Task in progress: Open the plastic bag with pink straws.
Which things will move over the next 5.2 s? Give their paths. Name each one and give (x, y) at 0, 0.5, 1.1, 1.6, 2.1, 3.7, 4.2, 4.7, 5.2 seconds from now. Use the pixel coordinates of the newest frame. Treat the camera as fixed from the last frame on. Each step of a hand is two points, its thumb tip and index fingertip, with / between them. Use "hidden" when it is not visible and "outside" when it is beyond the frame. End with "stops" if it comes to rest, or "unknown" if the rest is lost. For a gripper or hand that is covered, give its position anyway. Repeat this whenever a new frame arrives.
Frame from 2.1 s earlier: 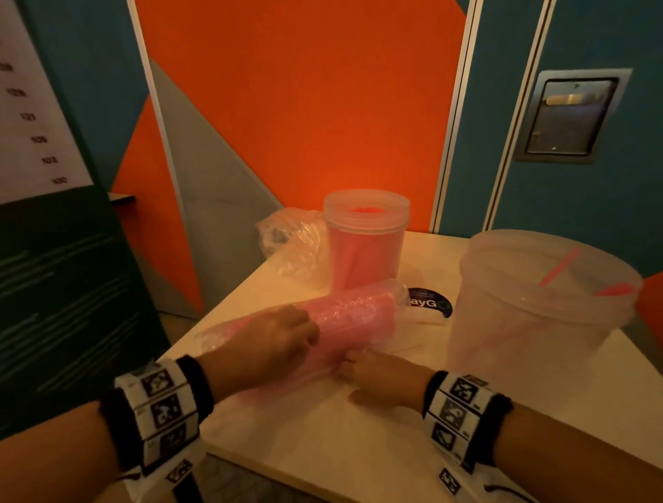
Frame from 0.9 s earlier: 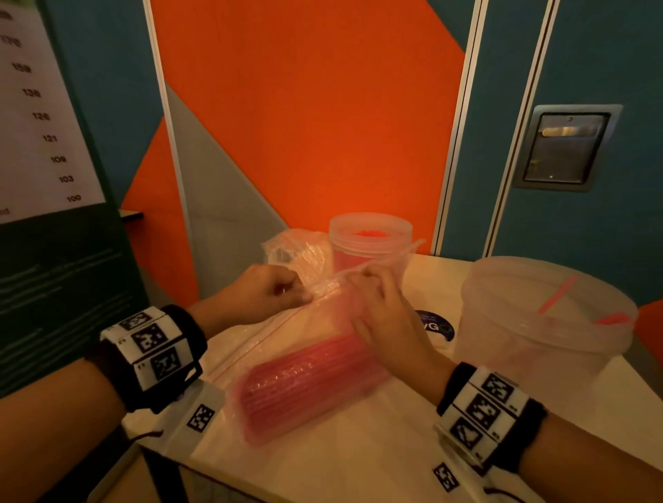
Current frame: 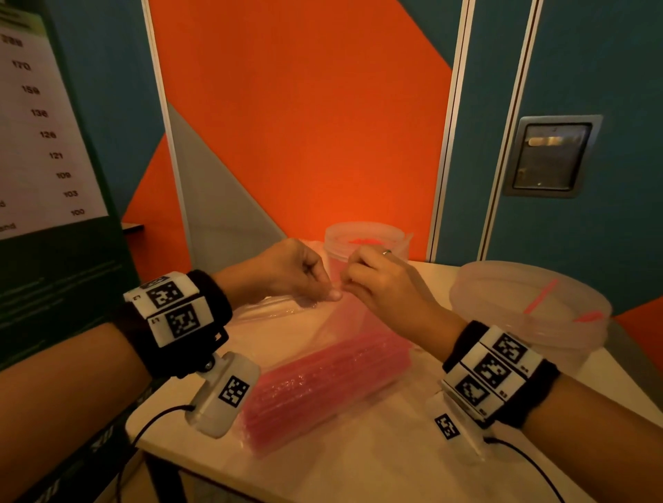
clear plastic bag of pink straws: (323, 371) (327, 376) (312, 390) (326, 425) (326, 393) hidden hidden (299, 409) (296, 400)
bunch of pink straws: hidden hidden hidden hidden hidden hidden hidden (290, 376) (313, 367)
left hand: (341, 298)/(326, 294) (349, 303)/(328, 298) (259, 241)/(256, 244) (331, 249)/(329, 232) (261, 360)/(277, 294) unknown
right hand: (344, 281)/(352, 283) (354, 289)/(361, 295) (411, 424)/(402, 425) (344, 375)/(324, 350) (387, 388)/(323, 305) unknown

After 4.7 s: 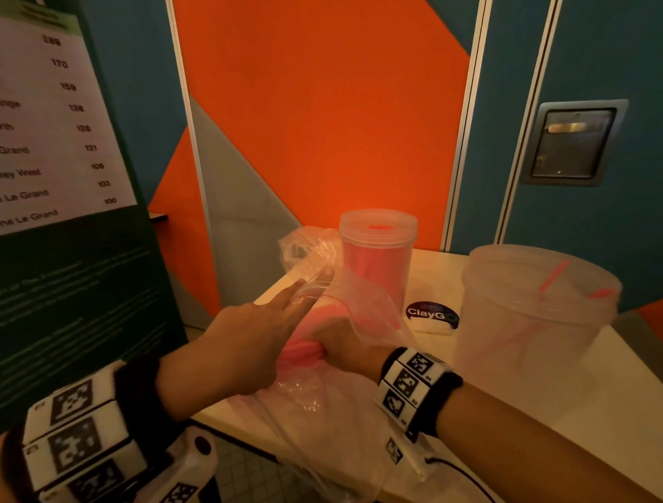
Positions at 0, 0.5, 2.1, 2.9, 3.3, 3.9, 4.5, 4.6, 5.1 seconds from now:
clear plastic bag of pink straws: (316, 373) (313, 366) hidden hidden (290, 321) (291, 327) (281, 322) (296, 344) (296, 344)
bunch of pink straws: (308, 347) (328, 338) (372, 275) (367, 279) (382, 269) (392, 276) (407, 265) (409, 261) (456, 283)
left hand: (277, 362)/(331, 279) (253, 340)/(302, 269) unknown
right hand: (315, 350)/(308, 353) (334, 346)/(321, 335) (347, 277)/(344, 268) (341, 284)/(342, 283) (355, 272)/(353, 270) (364, 280)/(363, 281) (382, 257)/(381, 258) (382, 249)/(382, 257) (450, 238)/(436, 240)

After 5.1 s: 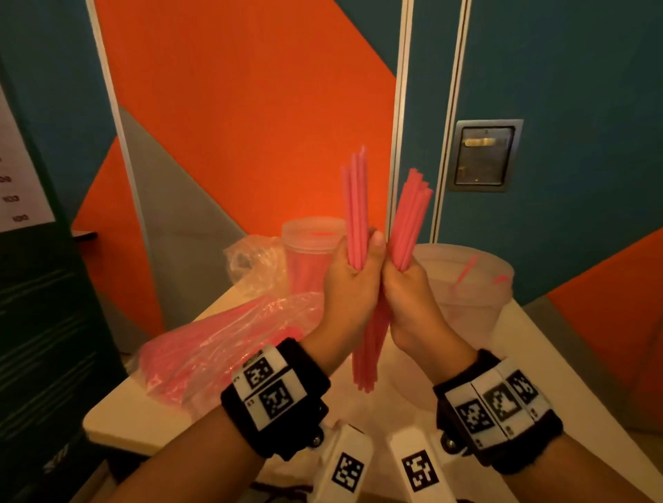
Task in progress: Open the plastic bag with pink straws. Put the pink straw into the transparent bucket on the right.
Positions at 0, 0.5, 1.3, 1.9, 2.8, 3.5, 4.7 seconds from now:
bunch of pink straws: (377, 278) (403, 340) (399, 339) (391, 334) (401, 348) (393, 354) (536, 154)
left hand: (381, 231)/(383, 234) (405, 295)/(408, 296) (421, 327)/(418, 316) (411, 319)/(415, 295) (419, 344)/(406, 324) (423, 364)/(408, 352) (423, 230)/(422, 229)

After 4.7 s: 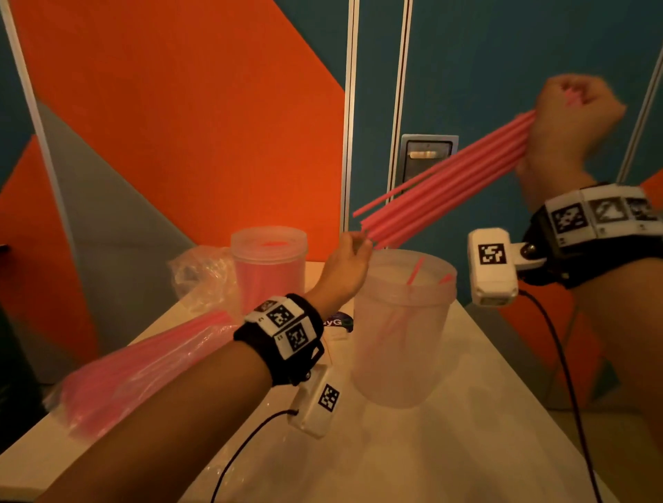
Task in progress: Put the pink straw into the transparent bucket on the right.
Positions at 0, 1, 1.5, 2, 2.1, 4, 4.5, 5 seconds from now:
clear plastic bag of pink straws: (150, 368) (150, 368) (150, 368) (150, 368) (150, 368) (184, 376) (179, 377) (197, 376)
bunch of pink straws: (466, 171) (405, 320) (404, 323) (400, 319) stops
bunch of pink straws: hidden hidden hidden hidden hidden (210, 386) (210, 387) (236, 388)
left hand: (371, 241)/(371, 239) (381, 269)/(363, 237) stops
right hand: (552, 82)/(547, 79) (389, 252)/(392, 257) (385, 243)/(381, 231) (387, 211)/(381, 196) (383, 228)/(378, 220) (226, 387)/(227, 378) (229, 387)/(230, 386) (243, 384)/(240, 385)

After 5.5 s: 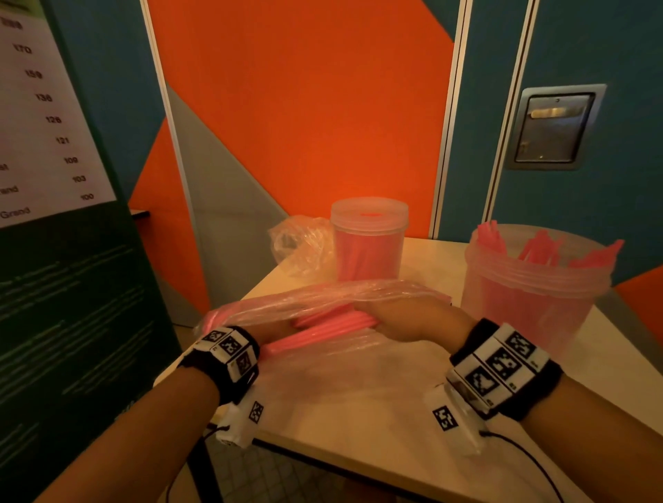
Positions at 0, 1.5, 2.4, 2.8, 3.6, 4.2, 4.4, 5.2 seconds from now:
bunch of pink straws: (342, 324) (395, 235) (441, 282) (439, 288) (453, 311) (454, 303) (470, 254) outside
left hand: (309, 316)/(308, 305) (345, 291)/(343, 291) (474, 279)/(436, 258) (462, 290)/(452, 288) (467, 324)/(453, 303) (476, 304)/(457, 293) (480, 256)/(472, 250) outside/(638, 88)
right hand: (363, 316)/(341, 304) (379, 268)/(379, 263) (427, 300)/(419, 284) (436, 341)/(431, 295) (444, 223)/(446, 255) (429, 224)/(432, 236) (445, 163)/(484, 192) outside

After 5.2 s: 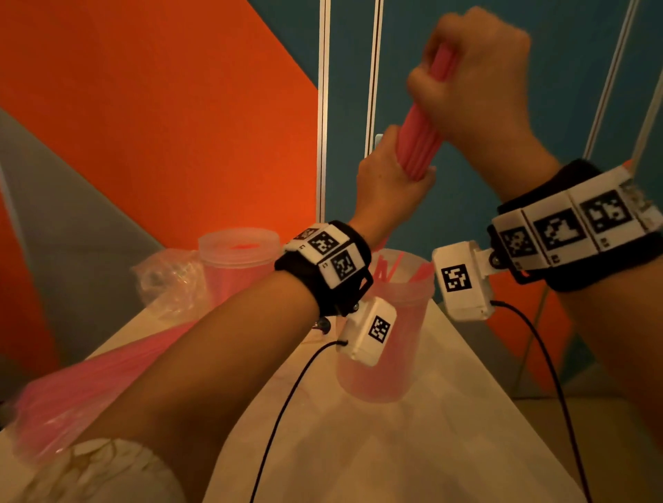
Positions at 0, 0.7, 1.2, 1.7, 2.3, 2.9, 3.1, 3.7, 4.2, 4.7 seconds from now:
bunch of pink straws: (416, 150) (396, 270) (386, 310) stops
single pink straw: hidden hidden hidden hidden hidden (383, 250) (374, 220) (371, 221) hidden hidden
left hand: (432, 167)/(411, 149) (428, 253)/(399, 208) (333, 212)/(337, 204) (381, 244)/(376, 229) (396, 252)/(390, 241) (396, 245)/(394, 251) (362, 165)/(371, 180) (384, 158)/(387, 172) (376, 215)/(374, 200) (357, 213)/(358, 201)
right hand: (423, 58)/(427, 55) (390, 197)/(394, 195) (419, 184)/(405, 195) (354, 232)/(365, 230) (404, 231)/(403, 209) (405, 220)/(394, 211) (405, 224)/(394, 224) (407, 234)/(392, 234) (400, 228)/(400, 228) (390, 223)/(386, 204)

